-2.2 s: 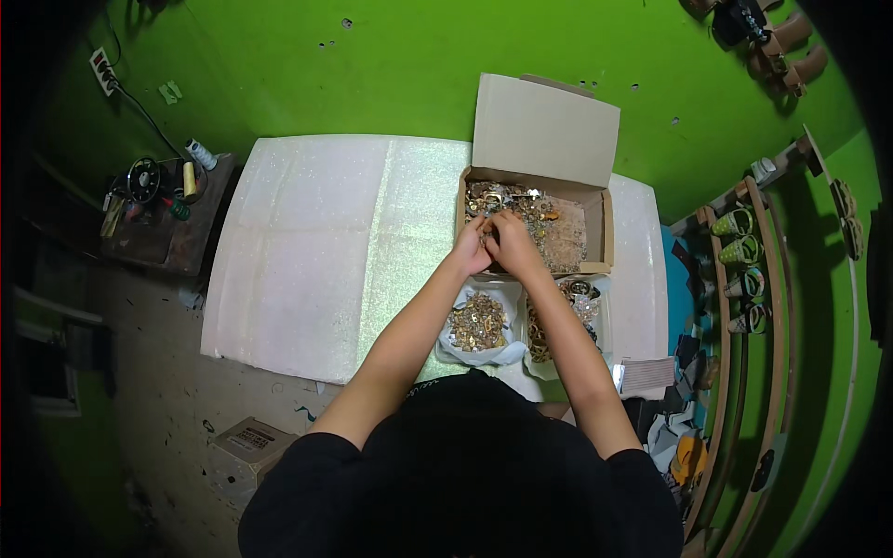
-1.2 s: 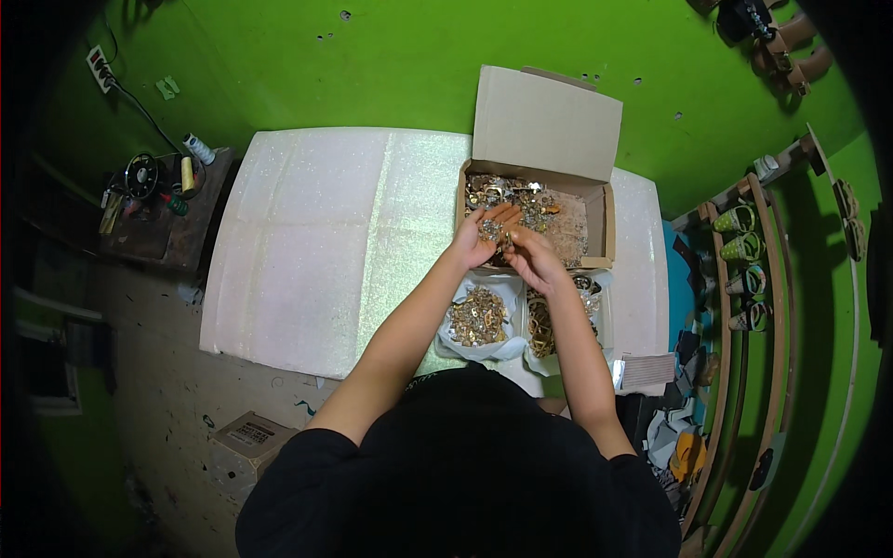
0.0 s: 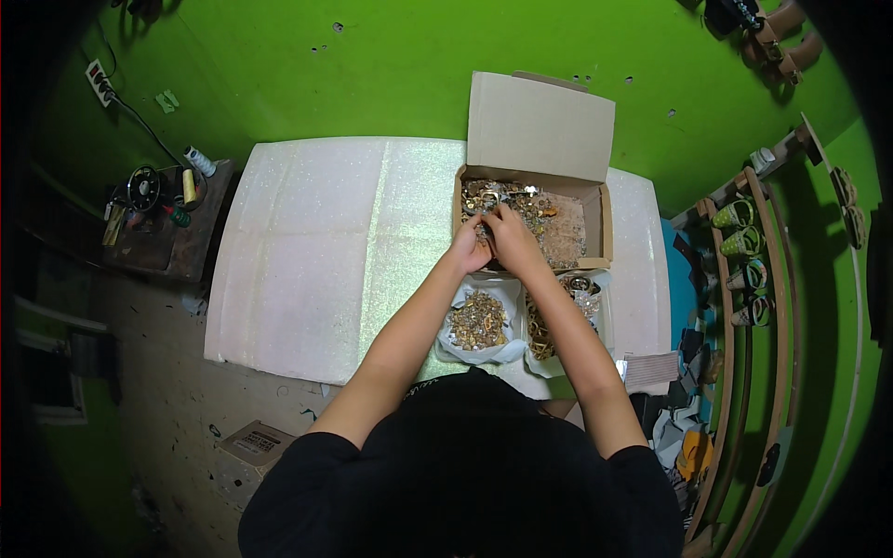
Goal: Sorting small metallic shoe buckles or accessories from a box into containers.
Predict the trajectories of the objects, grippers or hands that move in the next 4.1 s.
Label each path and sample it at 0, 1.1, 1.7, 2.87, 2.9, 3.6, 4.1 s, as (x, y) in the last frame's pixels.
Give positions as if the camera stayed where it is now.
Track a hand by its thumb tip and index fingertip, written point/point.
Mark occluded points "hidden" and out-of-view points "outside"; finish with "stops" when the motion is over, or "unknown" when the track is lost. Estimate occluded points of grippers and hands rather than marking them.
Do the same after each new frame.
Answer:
right hand: (494, 236)/(489, 216) (499, 225)/(496, 217) (497, 292)/(493, 291) (485, 234)/(486, 223) (486, 232)/(487, 222) (502, 220)/(496, 214) (495, 300)/(494, 298)

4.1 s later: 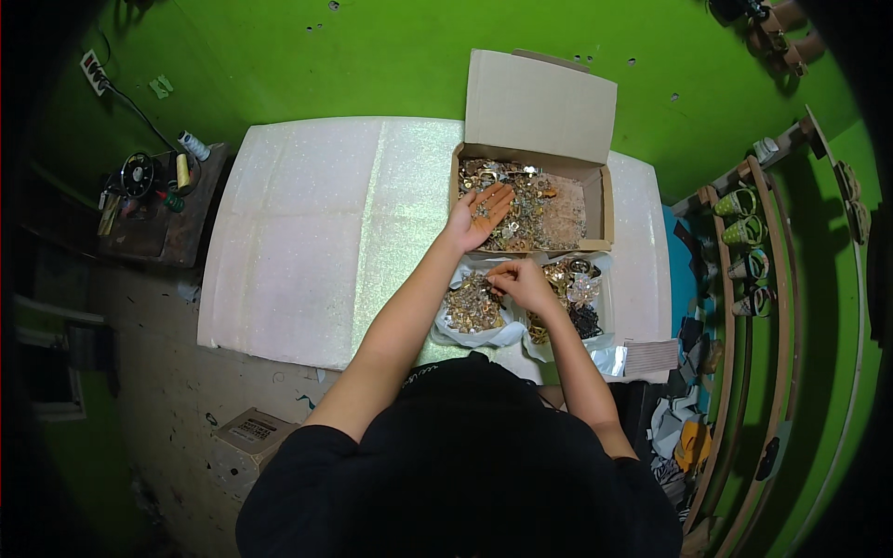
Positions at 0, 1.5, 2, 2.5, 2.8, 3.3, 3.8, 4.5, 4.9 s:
right hand: (492, 282)/(491, 281) (489, 217)/(487, 201) (483, 220)/(482, 209) (483, 219)/(483, 212) (494, 218)/(493, 207) (501, 280)/(494, 271) (495, 217)/(491, 204) (480, 214)/(478, 202) (476, 202)/(477, 196)

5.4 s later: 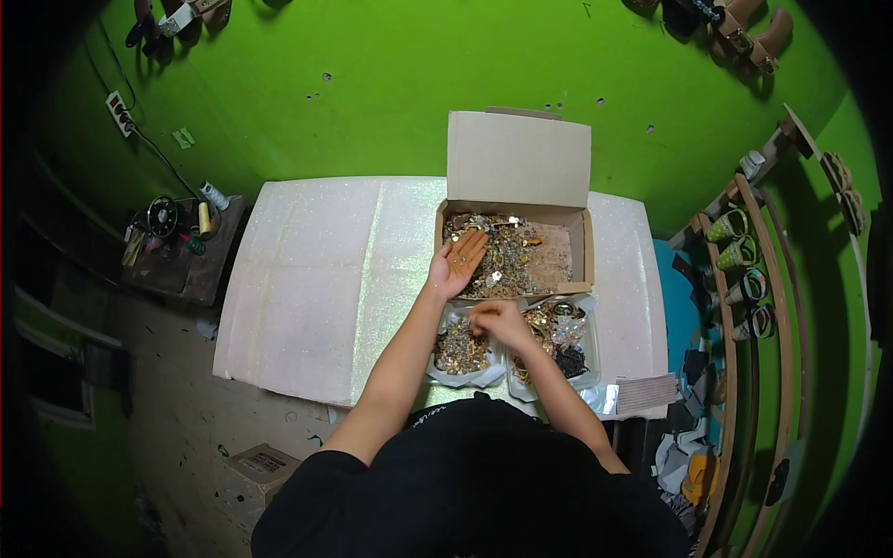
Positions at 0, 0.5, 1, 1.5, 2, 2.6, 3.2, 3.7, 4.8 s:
right hand: (473, 317)/(470, 315) (480, 262)/(484, 255) (478, 262)/(480, 255) (467, 266)/(467, 258) (465, 260)/(467, 254) (471, 257)/(472, 252) (479, 254)/(480, 248) (483, 286)/(483, 280) (481, 258)/(481, 253)

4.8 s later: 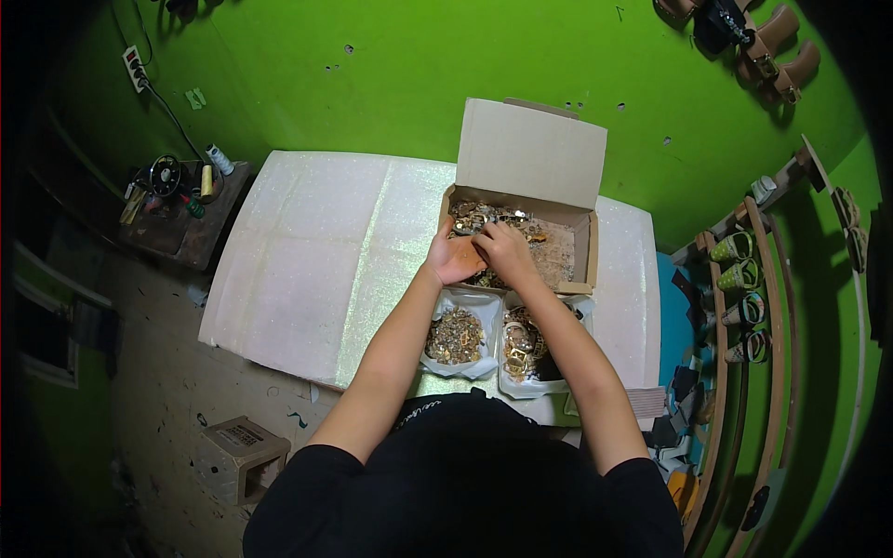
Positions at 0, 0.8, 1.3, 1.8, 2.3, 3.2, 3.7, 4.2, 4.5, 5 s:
left hand: (450, 214)/(496, 229) (445, 214)/(494, 232) (445, 213)/(497, 230) (453, 215)/(477, 213) (486, 223)/(487, 227) (479, 222)/(484, 232) (477, 224)/(481, 232) (472, 228)/(471, 236) (473, 229)/(473, 242) (474, 223)/(484, 232)
right hand: (484, 247)/(484, 242) (467, 257)/(471, 251) (469, 256)/(473, 246) (532, 247)/(531, 242) (514, 266)/(527, 263) (506, 243)/(518, 254) (488, 245)/(493, 257) (483, 239)/(497, 251) (486, 238)/(499, 244) (504, 217)/(501, 224)

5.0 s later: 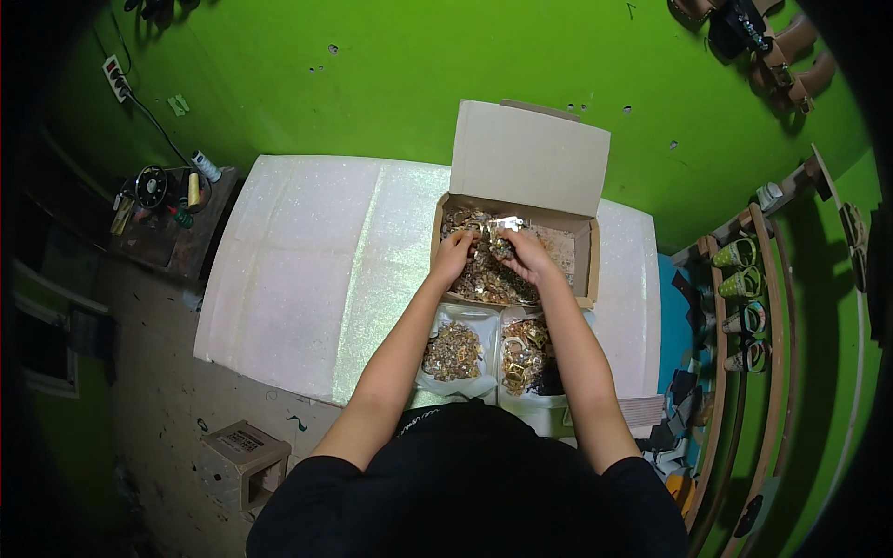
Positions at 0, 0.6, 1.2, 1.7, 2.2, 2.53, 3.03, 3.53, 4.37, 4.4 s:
bunch of gold and silver buckles: (500, 244) (552, 191) (502, 250) (487, 264) (484, 263) (475, 261) (481, 263) (477, 266) stops
square shiny metal plate: (508, 226) (556, 166) (503, 236) (488, 257) (484, 253) (473, 253) (475, 257) stops
thin dark strip: hidden (531, 202) hidden hidden hidden hidden (507, 246) (517, 238) (573, 343) (572, 349)
left hand: (469, 232)/(479, 240) (477, 227)/(492, 236) (481, 220)/(509, 226) (480, 238)/(497, 242) (476, 236)/(500, 231) (466, 239)/(488, 230) (466, 242)/(488, 233) (465, 245)/(483, 236) (469, 246)/(493, 242) (469, 246)/(493, 243)
right hand: (500, 227)/(497, 234) (559, 169)/(550, 177) (505, 243)/(505, 247) (507, 236)/(500, 236) (513, 276)/(511, 268) (493, 279)/(497, 278) (515, 235)/(511, 238) (532, 218)/(526, 219) (582, 342)/(574, 341) (580, 348)/(572, 348)

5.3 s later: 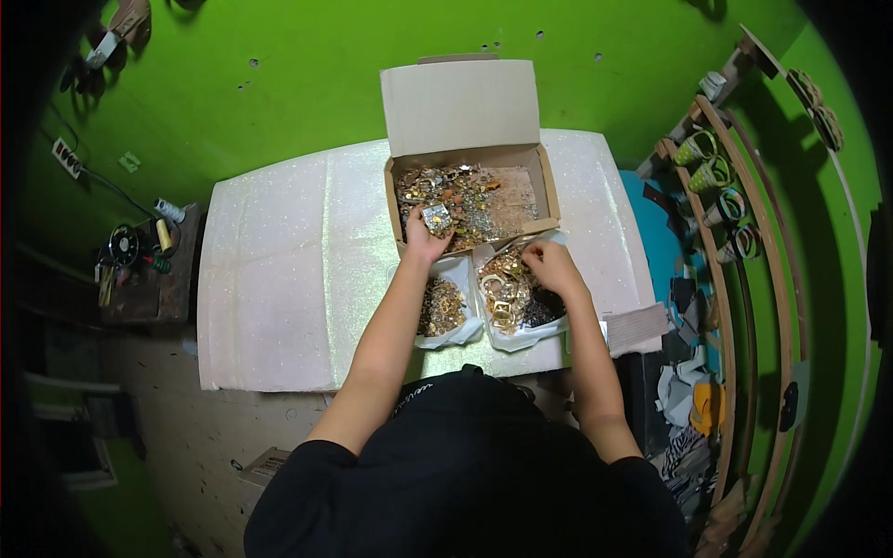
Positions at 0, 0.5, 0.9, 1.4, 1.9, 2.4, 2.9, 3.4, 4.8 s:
square shiny metal plate: (437, 216) (432, 209) (441, 205) (452, 200) (454, 187) (474, 192) (486, 201) (487, 205) (513, 274)
right hand: (527, 256)/(529, 256) (429, 221)/(442, 213) (437, 207)/(447, 204) (456, 189)/(449, 190) (458, 182)/(446, 182) (475, 187)/(468, 186) (489, 195)/(480, 198) (487, 208)/(488, 192) (525, 264)/(520, 264)

